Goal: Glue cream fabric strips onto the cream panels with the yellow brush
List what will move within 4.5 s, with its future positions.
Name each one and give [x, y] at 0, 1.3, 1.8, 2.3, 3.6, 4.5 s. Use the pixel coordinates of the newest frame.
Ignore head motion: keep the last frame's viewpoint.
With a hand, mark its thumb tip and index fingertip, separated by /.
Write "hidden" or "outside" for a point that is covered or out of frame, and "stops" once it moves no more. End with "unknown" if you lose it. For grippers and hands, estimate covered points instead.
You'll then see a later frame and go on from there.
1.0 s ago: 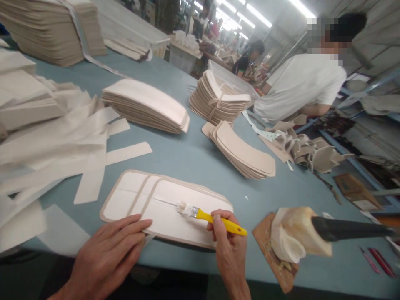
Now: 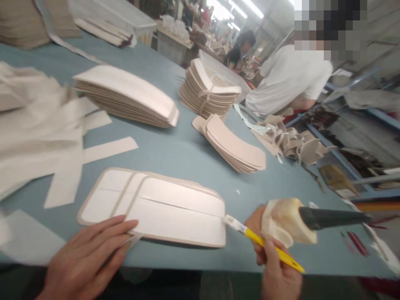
yellow glue brush: [261, 242] [230, 224] [260, 237] [239, 248] [205, 225] [168, 216]
right hand: [262, 235]/[259, 240] [232, 223]/[227, 227] [262, 236]/[256, 239] [236, 244]/[231, 251] [203, 216]/[206, 223] [167, 208]/[161, 217]

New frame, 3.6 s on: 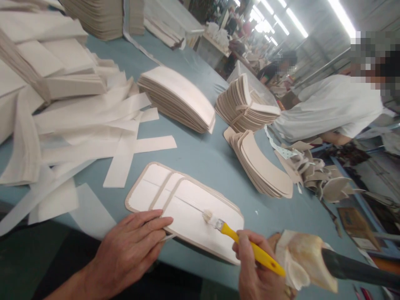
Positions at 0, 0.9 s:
yellow glue brush: [241, 242] [217, 226]
right hand: [244, 233]/[239, 238] [218, 217]/[209, 224]

